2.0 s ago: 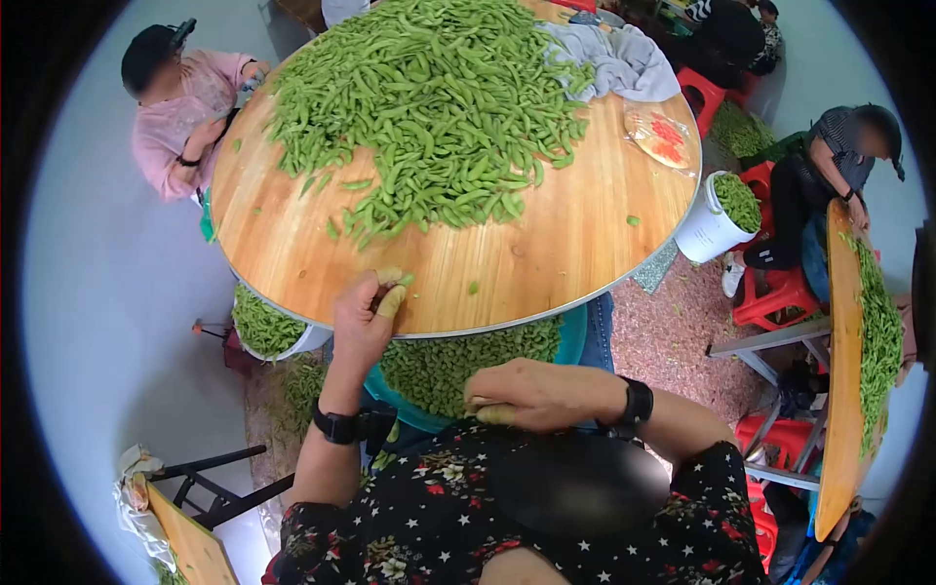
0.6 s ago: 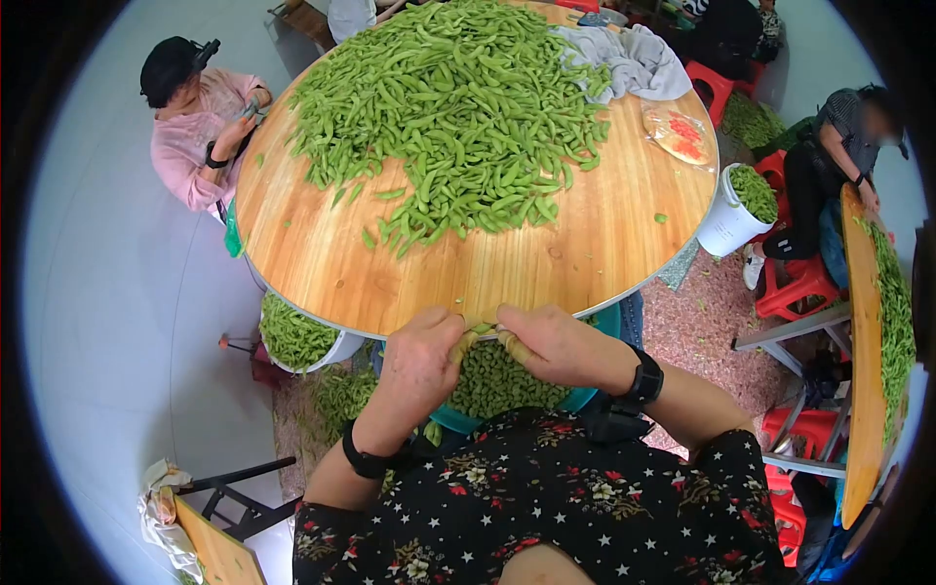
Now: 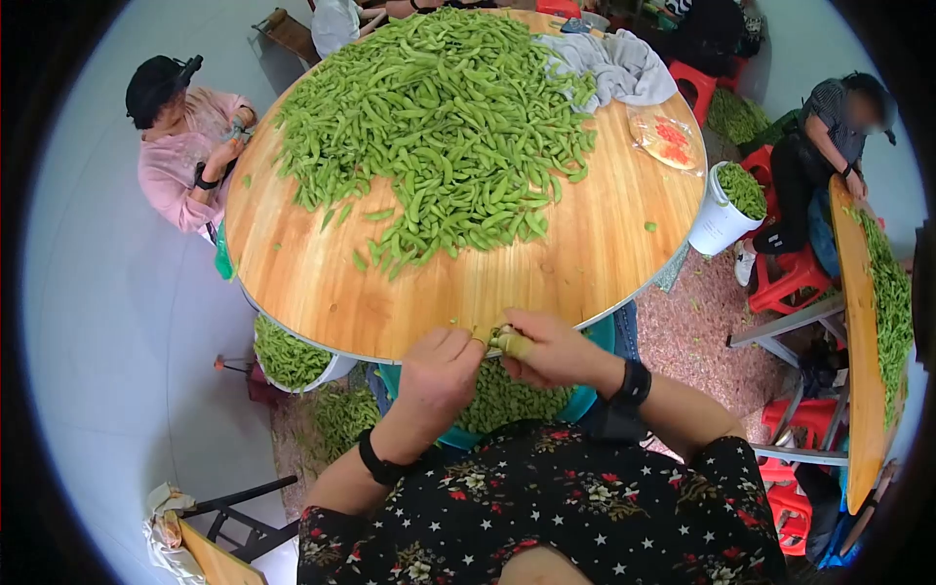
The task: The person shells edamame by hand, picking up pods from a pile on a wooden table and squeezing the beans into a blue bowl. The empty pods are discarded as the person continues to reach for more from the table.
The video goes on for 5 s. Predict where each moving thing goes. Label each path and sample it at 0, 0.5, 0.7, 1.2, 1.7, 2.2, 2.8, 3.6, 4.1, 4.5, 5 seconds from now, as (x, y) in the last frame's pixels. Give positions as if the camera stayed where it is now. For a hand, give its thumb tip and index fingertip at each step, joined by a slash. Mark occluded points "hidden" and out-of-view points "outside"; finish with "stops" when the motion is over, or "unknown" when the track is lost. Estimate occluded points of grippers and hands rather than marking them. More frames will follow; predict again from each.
small metal shelling blade: (506, 331) (503, 356) (502, 347) (504, 349) (518, 321) (521, 290) (508, 283) (450, 339) (491, 346) (541, 368) (537, 364)
green edamame pod: (493, 338) (483, 361) (482, 349) (478, 365) hidden hidden hidden hidden hidden hidden hidden
green edamame pod: hidden hidden hidden hidden hidden hidden hidden (425, 329) (459, 319) (512, 346) (519, 357)
left hand: (471, 357)/(474, 355) (463, 386)/(462, 387) (464, 377)/(464, 378) (469, 390)/(464, 385) (435, 467)/(440, 457) (326, 211)/(325, 206) (412, 286)/(427, 254) (419, 356)/(410, 309) (446, 349)/(451, 305) (495, 360)/(508, 326) (509, 368)/(506, 350)
right hand: (498, 342)/(497, 348) (491, 368)/(494, 360) (486, 359)/(487, 351) (488, 370)/(493, 360) (503, 334)/(496, 328) (515, 297)/(497, 291) (498, 287)/(496, 279) (446, 353)/(443, 360) (476, 338)/(470, 345) (529, 345)/(519, 357) (532, 367)/(526, 379)

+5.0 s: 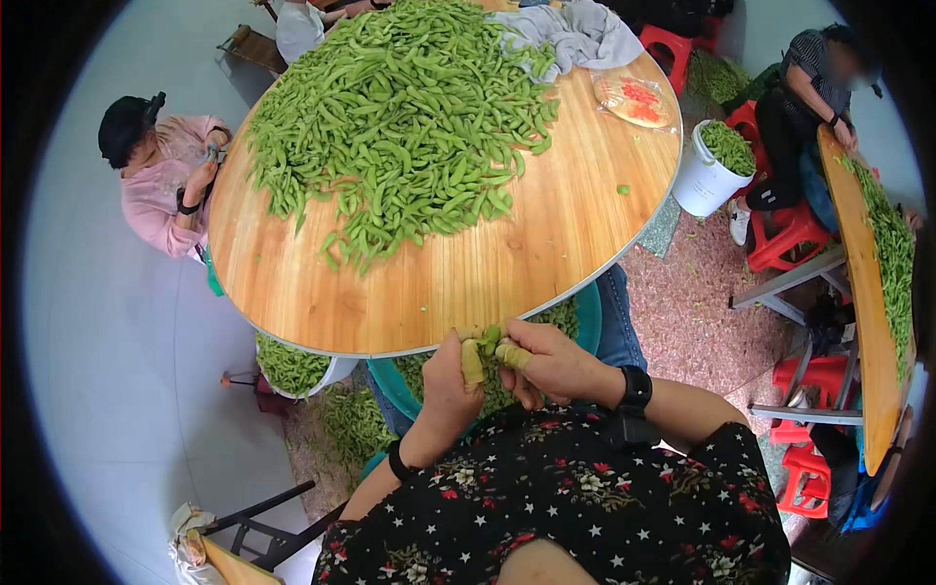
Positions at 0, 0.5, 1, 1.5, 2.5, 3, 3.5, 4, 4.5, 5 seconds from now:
small metal shelling blade: (507, 345) (502, 343) hidden hidden (517, 356) (503, 340) (500, 309) (501, 307) (502, 312) hidden
green edamame pod: (490, 339) (478, 350) (491, 370) (487, 348) (482, 352) (475, 338) (465, 327) (466, 333) (467, 335) hidden
left hand: (482, 351)/(476, 334) (477, 368)/(477, 355) (488, 382)/(499, 365) (486, 366)/(483, 360) (495, 380)/(486, 374) (470, 350)/(469, 328) (457, 344)/(459, 327) (458, 346)/(452, 336) (467, 350)/(448, 351) (357, 385)/(351, 375)
right hand: (502, 349)/(499, 362) (495, 356)/(492, 345) (509, 390)/(487, 369) (505, 358)/(516, 343) (504, 367)/(507, 354) (490, 360)/(490, 356) (483, 327)/(484, 316) (477, 335)/(478, 323) (477, 340)/(479, 324) (477, 371)/(473, 365)

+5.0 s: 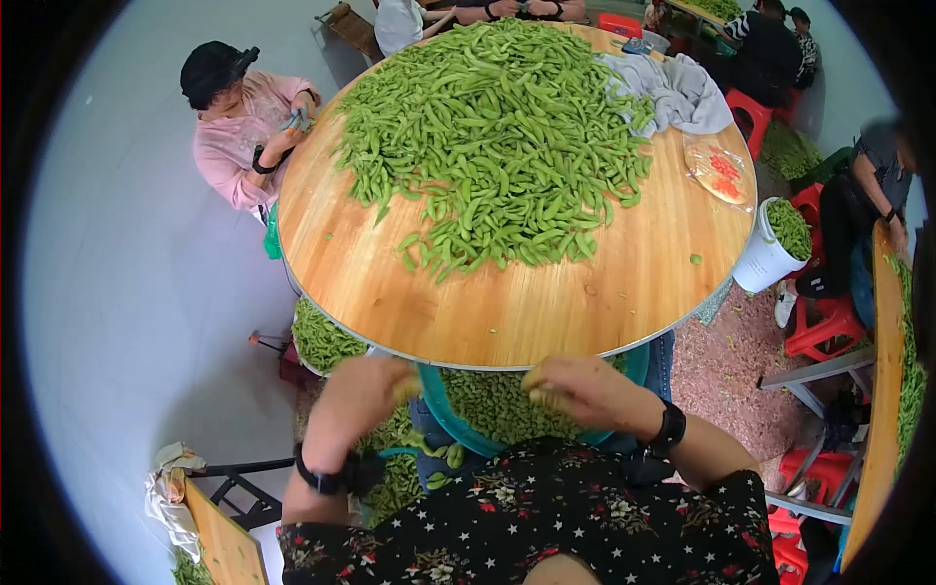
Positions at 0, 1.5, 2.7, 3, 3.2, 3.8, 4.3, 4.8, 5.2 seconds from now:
small metal shelling blade: hidden (556, 351) (543, 377) (541, 413) (534, 411) hidden hidden hidden (555, 335)
green edamame pod: hidden (523, 345) (526, 380) hidden hidden hidden hidden hidden hidden
left hand: (413, 387)/(407, 375) (506, 358)/(510, 345) (516, 403)/(507, 406) (454, 425)/(449, 411) (456, 236)/(454, 228) (459, 234)/(456, 220) (415, 230)/(414, 218) (452, 215)/(461, 206) (521, 321)/(531, 300)
right hand: (537, 401)/(533, 395) (552, 369)/(547, 353) (538, 393)/(534, 384) (538, 429)/(532, 419) (532, 426)/(534, 412) (493, 396)/(488, 390) (483, 406)/(485, 405) (523, 434)/(511, 439) (549, 341)/(543, 345)

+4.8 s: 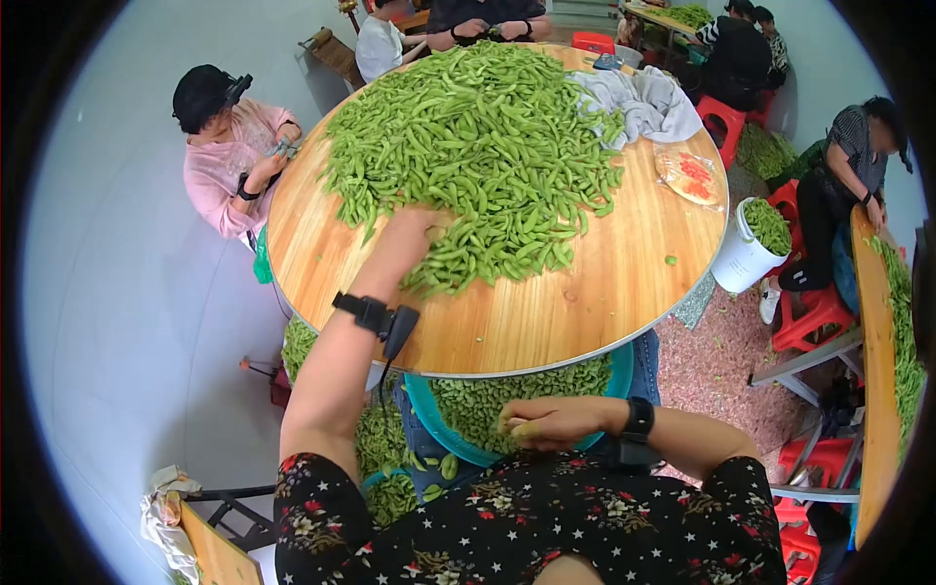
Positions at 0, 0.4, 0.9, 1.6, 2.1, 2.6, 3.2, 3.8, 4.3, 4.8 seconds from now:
small metal shelling blade: hidden (537, 337) (541, 350) (551, 388) (543, 386) (538, 378) (539, 400) (537, 369) (534, 339) (556, 380)
green edamame pod: hidden (527, 324) (526, 336) (522, 364) (517, 369) (525, 386) hidden hidden hidden hidden
green edamame pod: hidden hidden hidden hidden hidden hidden hidden hidden (519, 328) (540, 359)
left hand: (435, 232)/(443, 223) (504, 325)/(512, 305) (507, 348)/(519, 329) (514, 380)/(520, 355) (504, 377)/(504, 368) (522, 398)/(527, 381) (415, 353)/(412, 339) (459, 242)/(464, 217) (499, 342)/(507, 320) (514, 390)/(517, 378)
right hand: (513, 436)/(502, 443) (531, 342)/(527, 346) (537, 353)/(530, 354) (542, 366)/(524, 366) (530, 383)/(528, 388) (530, 395)/(535, 380) (539, 411)/(540, 408) (536, 392)/(519, 392) (529, 342)/(522, 341) (544, 367)/(536, 372)

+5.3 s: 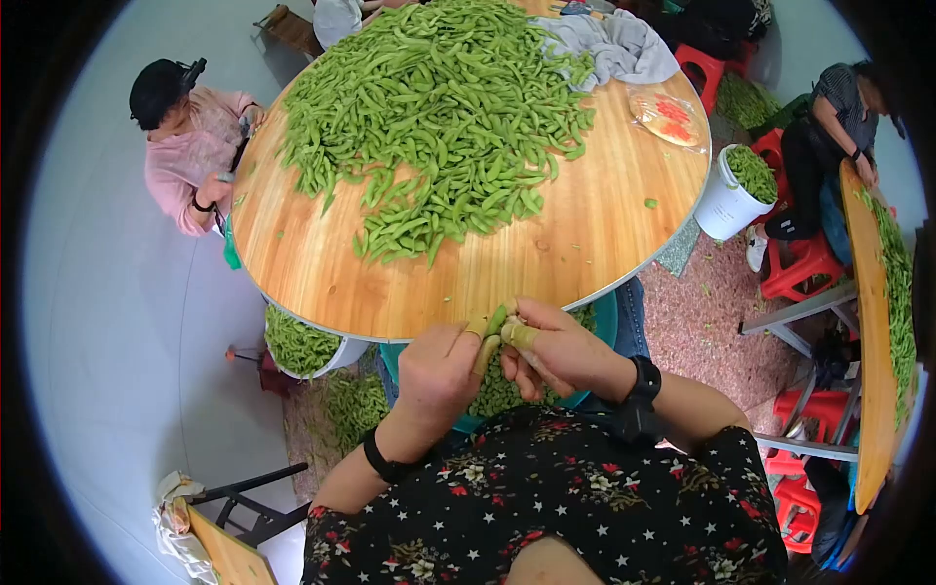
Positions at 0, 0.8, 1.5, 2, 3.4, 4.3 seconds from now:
small metal shelling blade: (524, 342) (518, 330) (535, 327) (504, 356) (511, 276) (518, 309)
green edamame pod: (496, 320) (502, 339) (489, 332) hidden hidden hidden
green edamame pod: hidden hidden hidden hidden (483, 268) (494, 311)
left hand: (486, 340)/(485, 313) (483, 362)/(488, 341) (479, 354)/(477, 332) (484, 383)/(480, 352) (450, 283)/(453, 274) (473, 329)/(467, 323)
right hand: (506, 329)/(496, 337) (502, 351)/(509, 327) (512, 344)/(518, 328) (492, 370)/(486, 352) (508, 286)/(504, 288) (513, 320)/(513, 312)

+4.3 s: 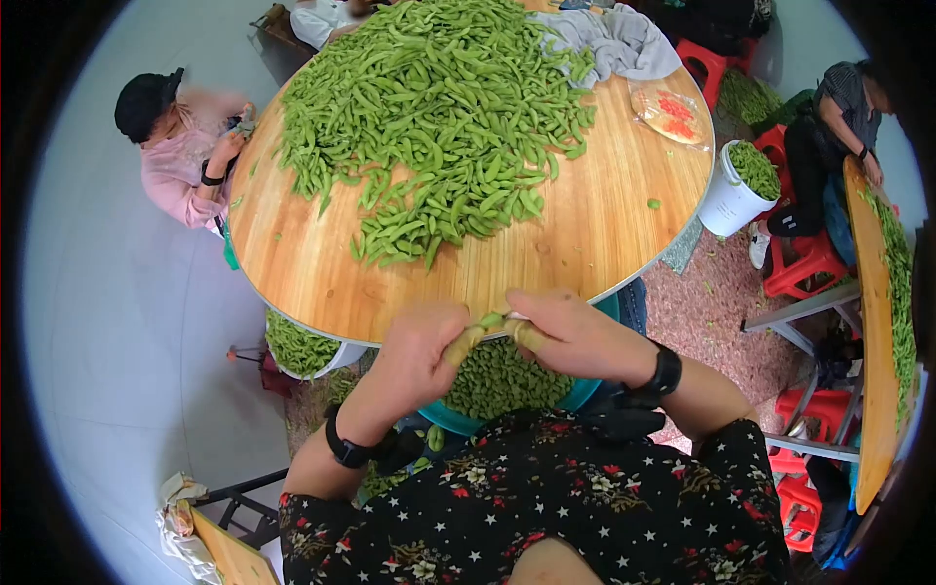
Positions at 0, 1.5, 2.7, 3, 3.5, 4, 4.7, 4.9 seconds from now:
small metal shelling blade: (516, 317) (500, 325) (492, 285) (504, 298) (508, 286) (509, 279) (498, 257) (495, 274)
green edamame pod: hidden hidden (473, 262) (479, 275) (474, 240) (476, 243) (469, 264) (473, 282)
left hand: (470, 337)/(465, 331) (365, 158)/(358, 167) (455, 288)/(460, 254) (465, 297)/(472, 255) (457, 268)/(467, 226) (461, 258)/(468, 228) (461, 289)/(462, 268) (465, 300)/(468, 286)
right hand: (511, 329)/(512, 320) (490, 341)/(485, 337) (484, 293)/(477, 300) (495, 296)/(492, 302) (488, 267)/(474, 262) (495, 250)/(473, 250) (477, 272)/(487, 253) (482, 290)/(485, 272)

